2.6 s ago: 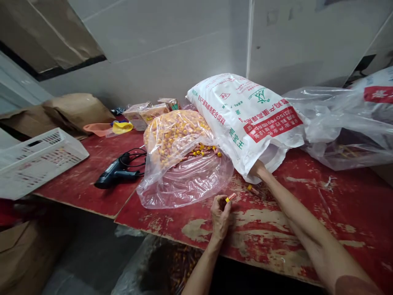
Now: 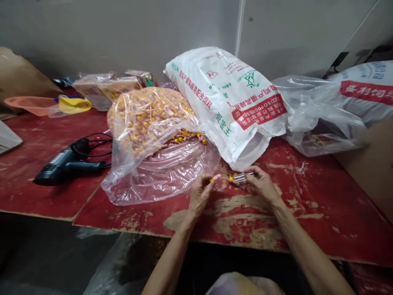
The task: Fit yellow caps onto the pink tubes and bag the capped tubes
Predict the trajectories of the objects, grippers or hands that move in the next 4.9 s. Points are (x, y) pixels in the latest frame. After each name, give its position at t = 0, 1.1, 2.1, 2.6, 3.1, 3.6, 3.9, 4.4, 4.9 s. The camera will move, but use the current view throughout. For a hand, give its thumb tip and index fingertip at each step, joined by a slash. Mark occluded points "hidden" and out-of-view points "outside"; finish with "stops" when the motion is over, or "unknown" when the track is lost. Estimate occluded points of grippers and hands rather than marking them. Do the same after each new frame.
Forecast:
pink tube with yellow cap: (216, 178) hidden (232, 197) stops
pink tube with yellow cap: hidden hidden hidden (198, 159) (207, 183) (223, 188) (237, 200) (242, 210) (243, 211)
left hand: (212, 181)/(211, 177) (212, 181)/(217, 178) (202, 140)/(199, 141) (200, 160)/(199, 160) (206, 184)/(206, 182) (221, 190)/(217, 183) (234, 203)/(233, 195) (235, 214)/(238, 201) (240, 215)/(242, 202)
right hand: (247, 175)/(246, 173) (238, 203)/(235, 202) unknown

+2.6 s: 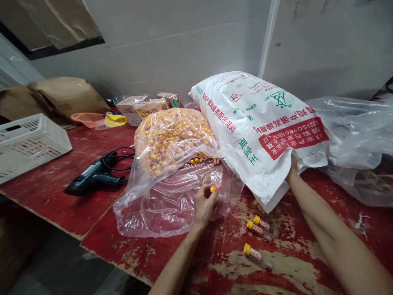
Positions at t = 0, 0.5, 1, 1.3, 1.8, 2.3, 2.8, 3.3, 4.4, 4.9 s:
pink tube with yellow cap: (255, 254) (255, 254) (255, 254) (255, 254) (255, 254) (255, 254) (259, 244) (261, 232) stops
pink tube with yellow cap: (216, 188) (224, 222) (245, 236) (265, 262) (273, 283) (274, 282) (267, 260) (262, 242) stops
pink tube with yellow cap: hidden hidden hidden hidden hidden hidden hidden hidden (214, 173) (253, 260)
left hand: (218, 191)/(216, 190) (223, 225)/(222, 221) (244, 244)/(237, 229) (262, 271)/(260, 253) (264, 292)/(267, 267) outside/(273, 269) (258, 255)/(261, 244) (245, 230)/(250, 225) (219, 175)/(215, 175) (253, 265)/(242, 250)
right hand: (286, 145)/(273, 148) (274, 161)/(277, 158) (292, 249)/(283, 228) (272, 277)/(270, 268) (274, 291)/(275, 289) (271, 283)/(273, 284) (285, 255)/(286, 262) (270, 248)/(266, 234) (292, 217)/(288, 204) (283, 276)/(286, 254)

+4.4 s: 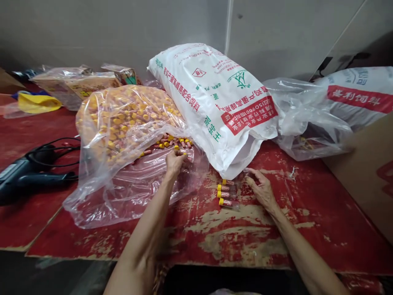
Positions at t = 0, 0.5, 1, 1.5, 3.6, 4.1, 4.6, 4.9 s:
pink tube with yellow cap: (182, 154) (216, 212) (229, 225) hidden hidden hidden (235, 212) (235, 212)
pink tube with yellow cap: hidden hidden hidden hidden hidden hidden (211, 223) (227, 224)
left hand: (188, 156)/(184, 156) (215, 217)/(208, 210) (223, 231)/(226, 220) (221, 226)/(227, 218) unknown
right hand: (247, 178)/(245, 170) (235, 218)/(239, 204) (231, 233)/(227, 226) (240, 227)/(235, 228) unknown

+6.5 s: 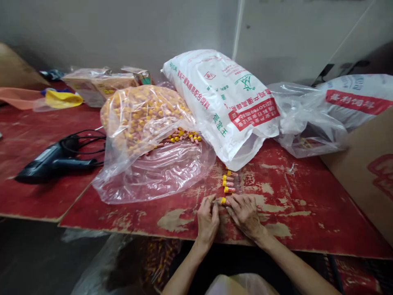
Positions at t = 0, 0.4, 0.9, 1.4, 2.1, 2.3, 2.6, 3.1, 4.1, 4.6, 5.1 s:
pink tube with yellow cap: (239, 198) (239, 198) (239, 198) (239, 198) (239, 198) (239, 198) (239, 198) (239, 198) (218, 207) (212, 208) (148, 283)
pink tube with yellow cap: (227, 202) (229, 203) (229, 203) (229, 203) (229, 203) (229, 203) (229, 203) (232, 205) (215, 213) (201, 221) outside
pink tube with yellow cap: hidden hidden hidden (186, 146) (226, 212) (232, 220) (248, 225) (260, 217) (231, 225) (213, 231) hidden
left hand: (216, 203)/(218, 195) (203, 175)/(204, 171) (192, 137)/(194, 136) (190, 148)/(189, 149) (221, 210)/(220, 206) (227, 221)/(231, 214) (240, 228)/(247, 222) (226, 209)/(231, 204) (219, 208)/(219, 206) (212, 214)/(214, 212) outside/(142, 283)
right hand: (232, 206)/(228, 198) (244, 143)/(245, 142) (248, 158)/(252, 148) (251, 192)/(250, 183) (228, 216)/(223, 207) (231, 223)/(227, 217) (247, 223)/(243, 222) (259, 214)/(254, 211) (233, 210)/(225, 196) (232, 201)/(232, 199) outside/(134, 290)

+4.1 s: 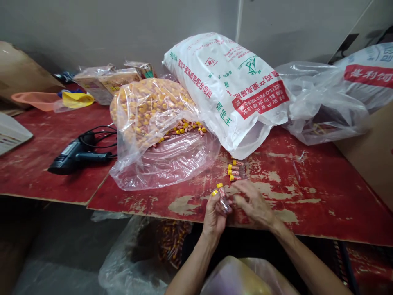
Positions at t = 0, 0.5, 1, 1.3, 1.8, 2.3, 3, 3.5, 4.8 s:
pink tube with yellow cap: (238, 163) (238, 163) (238, 163) (238, 163) (238, 163) (238, 163) (229, 161) (239, 188) hidden
pink tube with yellow cap: (222, 193) (217, 194) (163, 254) (152, 259) hidden hidden hidden hidden hidden
pink tube with yellow cap: (219, 198) (206, 205) (150, 274) hidden hidden hidden hidden hidden hidden
pink tube with yellow cap: (235, 210) (217, 213) hidden hidden hidden hidden hidden hidden hidden
left hand: (222, 193)/(223, 192) (216, 199)/(218, 198) (160, 265)/(156, 255) unknown
right hand: (236, 195)/(228, 183) (236, 188)/(236, 186) (150, 272)/(150, 260) (149, 273)/(153, 274) (232, 177)/(228, 172) (239, 168)/(239, 166) (230, 166)/(230, 156) (242, 183)/(242, 187) (235, 158)/(230, 158)

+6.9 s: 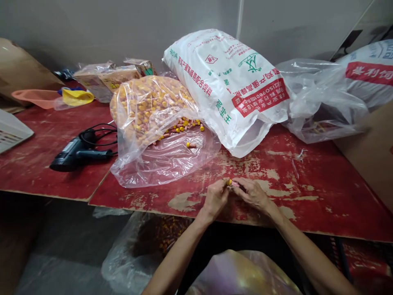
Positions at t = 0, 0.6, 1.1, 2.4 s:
pink tube with yellow cap: (234, 184) (233, 174) (233, 167) (233, 165)
pink tube with yellow cap: (191, 145) (191, 145) (192, 145) (223, 181)
left hand: (225, 187)/(231, 185) (213, 176)/(219, 173) (191, 145)/(192, 147) (221, 184)/(218, 179)
right hand: (235, 187)/(230, 184) (243, 186)/(246, 190) (237, 164)/(237, 162) (240, 183)/(236, 179)

